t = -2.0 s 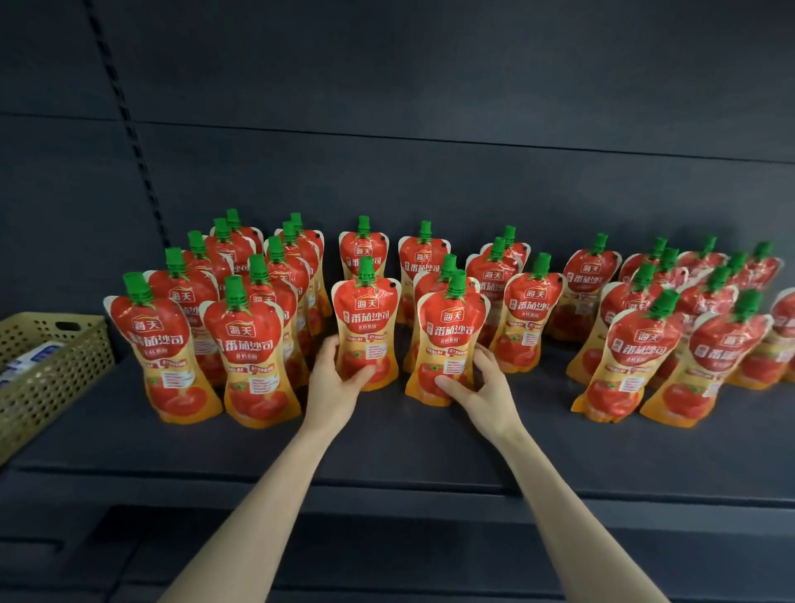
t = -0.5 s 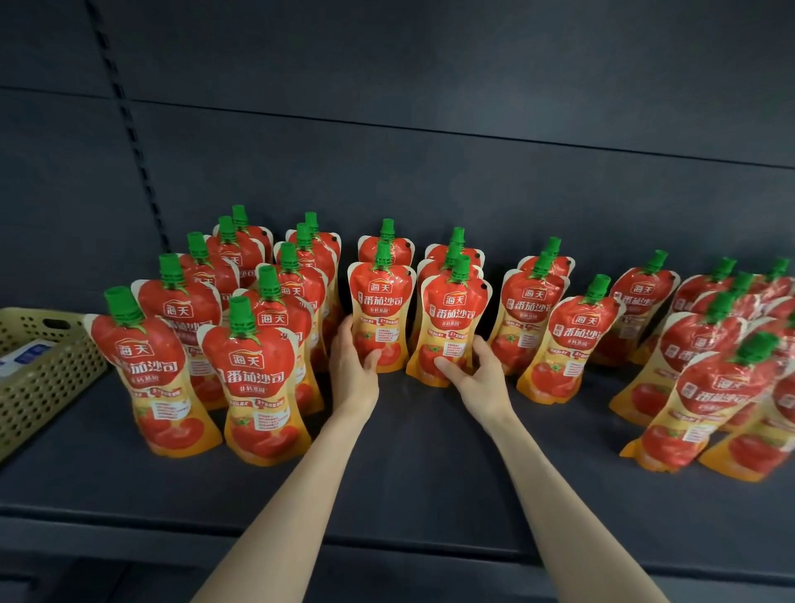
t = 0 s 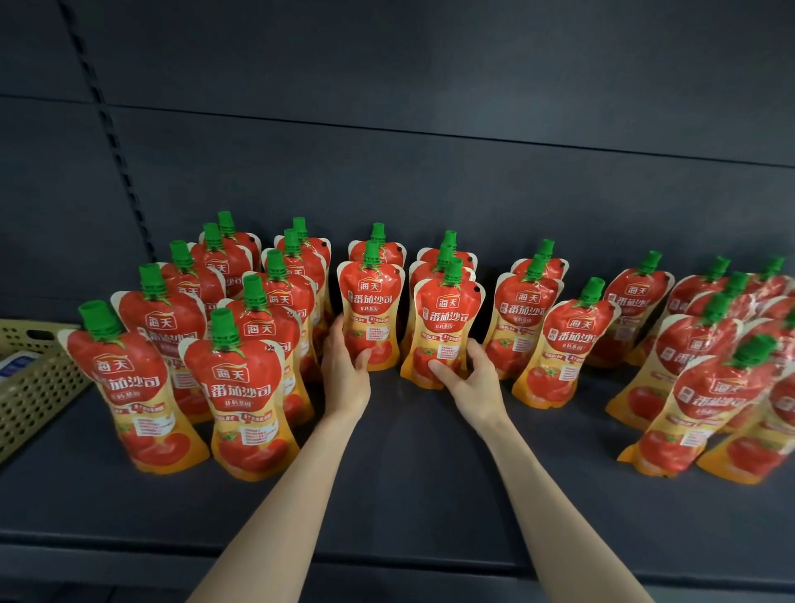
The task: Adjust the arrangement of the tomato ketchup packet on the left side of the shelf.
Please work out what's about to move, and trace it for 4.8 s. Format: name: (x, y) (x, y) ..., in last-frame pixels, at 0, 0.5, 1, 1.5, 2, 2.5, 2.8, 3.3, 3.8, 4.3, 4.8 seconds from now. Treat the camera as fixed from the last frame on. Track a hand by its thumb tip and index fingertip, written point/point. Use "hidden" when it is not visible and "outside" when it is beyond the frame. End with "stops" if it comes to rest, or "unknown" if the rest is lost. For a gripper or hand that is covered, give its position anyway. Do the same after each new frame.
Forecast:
red ketchup pouch with green cap: (370, 311) (370, 310) (370, 310) (369, 271) stops
red ketchup pouch with green cap: (443, 328) (446, 328) (452, 328) (418, 341) (405, 341) (373, 334) (369, 333) (368, 332) (369, 332) (369, 332) (368, 309)
red ketchup pouch with green cap: (426, 283) (425, 286) (444, 276) stops
red ketchup pouch with green cap: (565, 349) (565, 349) (565, 349) (565, 349) (549, 349) (451, 339) (445, 337) (443, 340) (442, 340) (444, 341) (443, 311)
left hand: (367, 347)/(343, 313) (368, 345)/(344, 311) (370, 346)/(339, 311) (407, 350)/(401, 328) (410, 367)/(392, 342) (384, 361)/(345, 334) (378, 360)/(345, 331) (374, 360)/(343, 331) (375, 361)/(341, 331) (376, 365)/(335, 331) (465, 392)/(460, 374)
right hand: (430, 357)/(446, 334) (433, 357)/(449, 337) (436, 356)/(452, 336) (432, 367)/(443, 344) (528, 369)/(555, 351) (436, 366)/(458, 345) (432, 370)/(452, 346) (431, 372)/(447, 349) (432, 373)/(450, 350) (430, 373)/(452, 349) (553, 384)/(553, 373)

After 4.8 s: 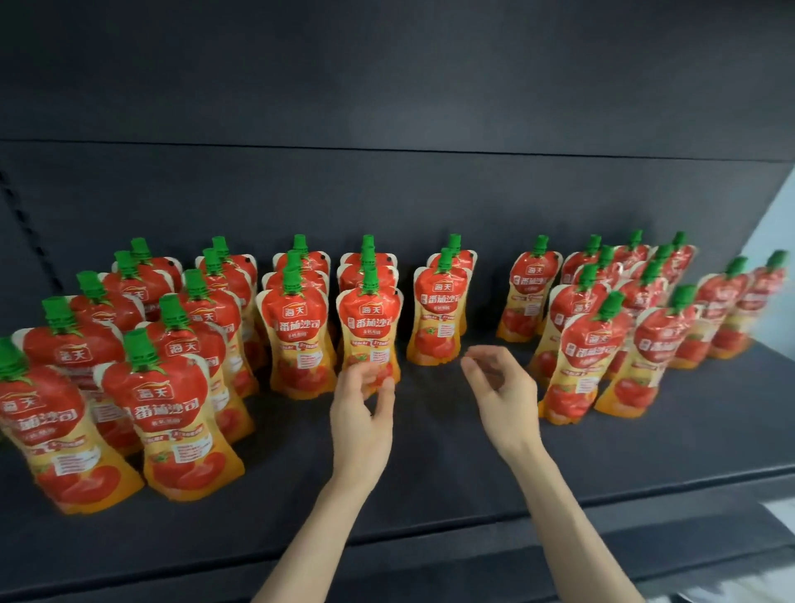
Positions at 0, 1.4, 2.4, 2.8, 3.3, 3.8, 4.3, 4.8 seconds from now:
red ketchup pouch with green cap: (584, 364) (450, 407) (297, 375) (295, 374) (293, 372) (290, 372) (288, 374) (291, 351)
red ketchup pouch with green cap: (648, 357) (518, 383) (371, 363) (371, 365) (369, 367) (369, 367) (368, 369) (371, 345)
left hand: (391, 377)/(384, 363) (455, 421)/(441, 401) (312, 409)/(277, 381) (314, 405)/(269, 376) (310, 406)/(266, 377) (308, 406)/(264, 377) (307, 419)/(263, 387) (450, 368)/(440, 349)
right hand: (465, 358)/(464, 349) (515, 397)/(512, 386) (370, 399)/(385, 372) (371, 406)/(384, 377) (369, 407)/(382, 378) (370, 406)/(382, 377) (381, 412)/(397, 376) (493, 334)/(488, 327)

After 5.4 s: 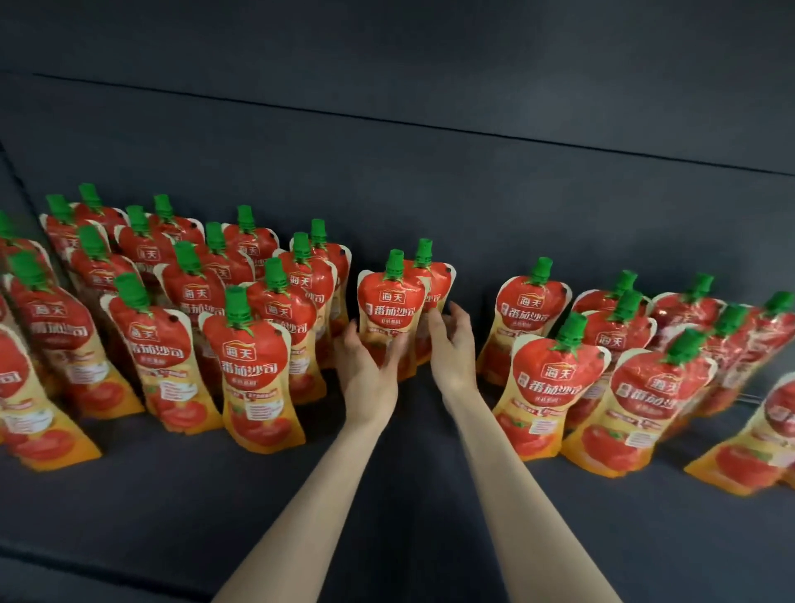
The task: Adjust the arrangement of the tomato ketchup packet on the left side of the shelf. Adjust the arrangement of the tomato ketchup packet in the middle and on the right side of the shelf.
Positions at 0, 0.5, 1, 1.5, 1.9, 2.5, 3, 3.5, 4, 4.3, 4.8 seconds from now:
red ketchup pouch with green cap: (389, 318) (387, 326) (329, 445) (8, 527) (53, 432) (123, 412) (127, 412) (129, 411) (127, 410) (123, 409) (122, 419)
red ketchup pouch with green cap: (430, 296) (433, 311) (434, 412) (179, 506) (161, 456) (230, 427) (232, 428) (235, 430) (232, 429) (230, 428) (234, 443)
left hand: (400, 334)/(351, 316) (402, 339)/(376, 325) (348, 458)/(329, 430) (22, 541)/(26, 513) (55, 446)/(46, 427) (124, 469)/(102, 425) (122, 470)/(100, 414) (120, 471)/(99, 417) (119, 473)/(95, 415) (107, 487)/(81, 427) (151, 572)/(152, 543)
right hand: (434, 307)/(448, 298) (444, 321)/(443, 325) (447, 401)/(444, 389) (184, 480)/(213, 457) (161, 430)/(194, 412) (201, 478)/(253, 445) (201, 480)/(250, 444) (204, 480)/(252, 443) (199, 484)/(248, 447) (194, 494)/(253, 451) (306, 581)/(313, 551)

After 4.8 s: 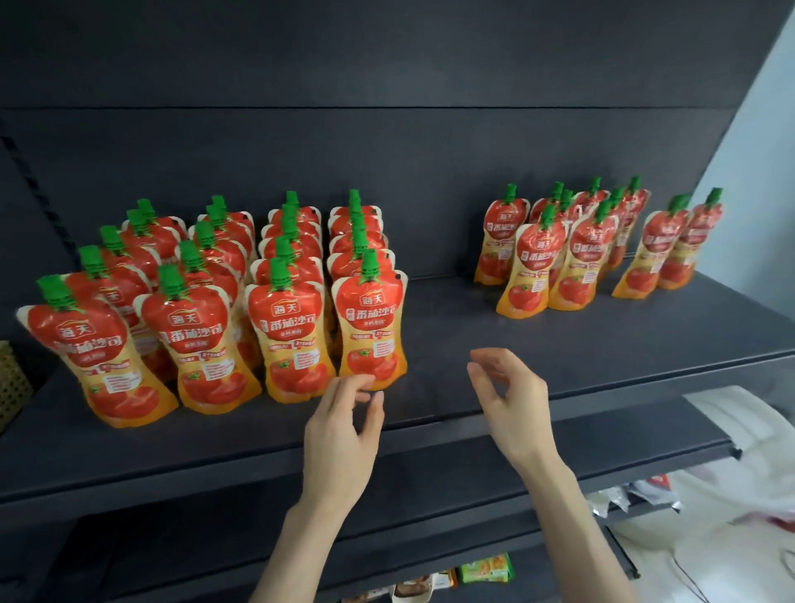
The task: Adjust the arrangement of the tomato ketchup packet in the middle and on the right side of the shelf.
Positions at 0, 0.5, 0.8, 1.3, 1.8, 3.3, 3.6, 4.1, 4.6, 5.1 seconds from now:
red ketchup pouch with green cap: (533, 266) (533, 266) (533, 266) (530, 265) (510, 271) (420, 245) (418, 245) stops
red ketchup pouch with green cap: (584, 260) (584, 260) (584, 260) (584, 258) (550, 260) (466, 239) stops
left hand: (381, 398)/(376, 382) (576, 368)/(573, 354) (563, 306)/(539, 282) (550, 280)/(524, 269) (526, 282)/(506, 275) (426, 259)/(398, 253) (424, 261)/(396, 254) (421, 261)/(395, 252) (417, 265)/(392, 253) (418, 267)/(391, 256)
right hand: (472, 364)/(467, 352) (643, 358)/(633, 352) (624, 308)/(619, 299) (576, 275)/(581, 260) (546, 278)/(542, 273) (468, 262)/(475, 249) stops

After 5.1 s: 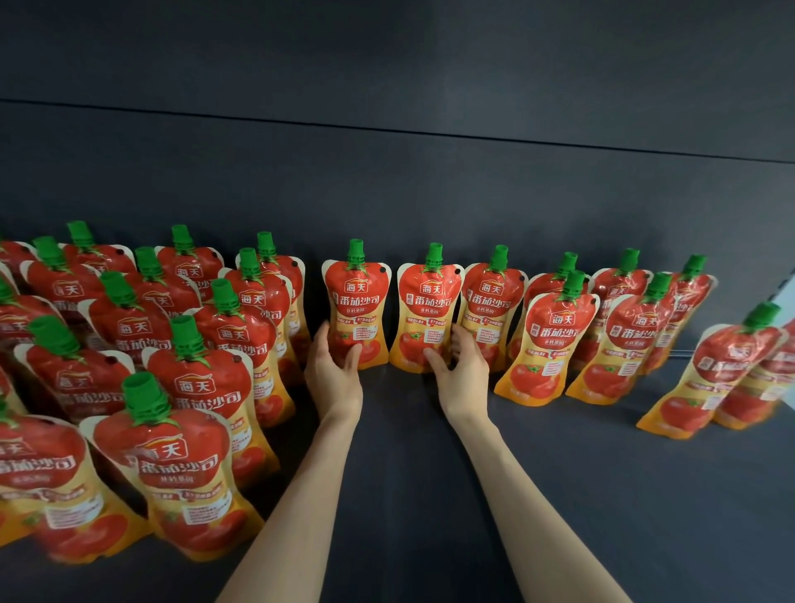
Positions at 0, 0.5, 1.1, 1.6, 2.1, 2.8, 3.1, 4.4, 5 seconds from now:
red ketchup pouch with green cap: (356, 310) (361, 292) stops
red ketchup pouch with green cap: (426, 313) (432, 290) stops
red ketchup pouch with green cap: (489, 312) (489, 312) (501, 318) (520, 326) (518, 389) (376, 371) (359, 355) (353, 336) (352, 335)
red ketchup pouch with green cap: (550, 344) (550, 344) (552, 348) (578, 354) (586, 390) (462, 367) (434, 355) (426, 338) (427, 339)
left hand: (358, 342)/(327, 320) (434, 348)/(420, 333) (512, 264)/(491, 239) (540, 270)/(528, 256) (537, 344)/(506, 313) (390, 372)/(373, 352) (377, 362)/(357, 341) (358, 368)/(329, 349) (354, 367)/(326, 348)
right hand: (428, 346)/(452, 323) (533, 352)/(537, 345) (566, 298)/(572, 281) (591, 304)/(603, 286) (593, 350)/(603, 320) (446, 368)/(457, 347) (413, 364)/(429, 339) (412, 369)/(435, 347) (418, 371)/(437, 349)

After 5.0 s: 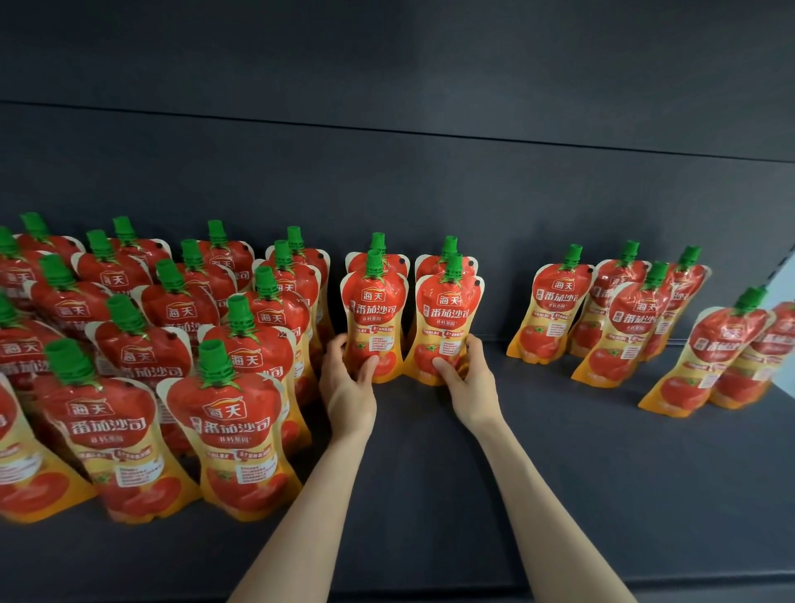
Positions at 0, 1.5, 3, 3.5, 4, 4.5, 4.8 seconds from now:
red ketchup pouch with green cap: (374, 322) (371, 299) stops
red ketchup pouch with green cap: (443, 326) (443, 302) stops
red ketchup pouch with green cap: (707, 358) (707, 358) outside (410, 502) (394, 377) (379, 358) (372, 349)
red ketchup pouch with green cap: (761, 359) (761, 359) (640, 581) (519, 482) (479, 368) (459, 358) (450, 350)
left hand: (376, 351)/(349, 334) (716, 420)/(690, 391) outside (424, 526)/(412, 498) (404, 391)/(379, 371) (391, 388)/(352, 357) (383, 379)/(344, 350)
right hand: (435, 355)/(452, 335) (776, 414)/(767, 407) outside/(629, 595) (519, 518)/(510, 488) (465, 390)/(474, 370) (447, 395)/(463, 366) (440, 387)/(458, 361)

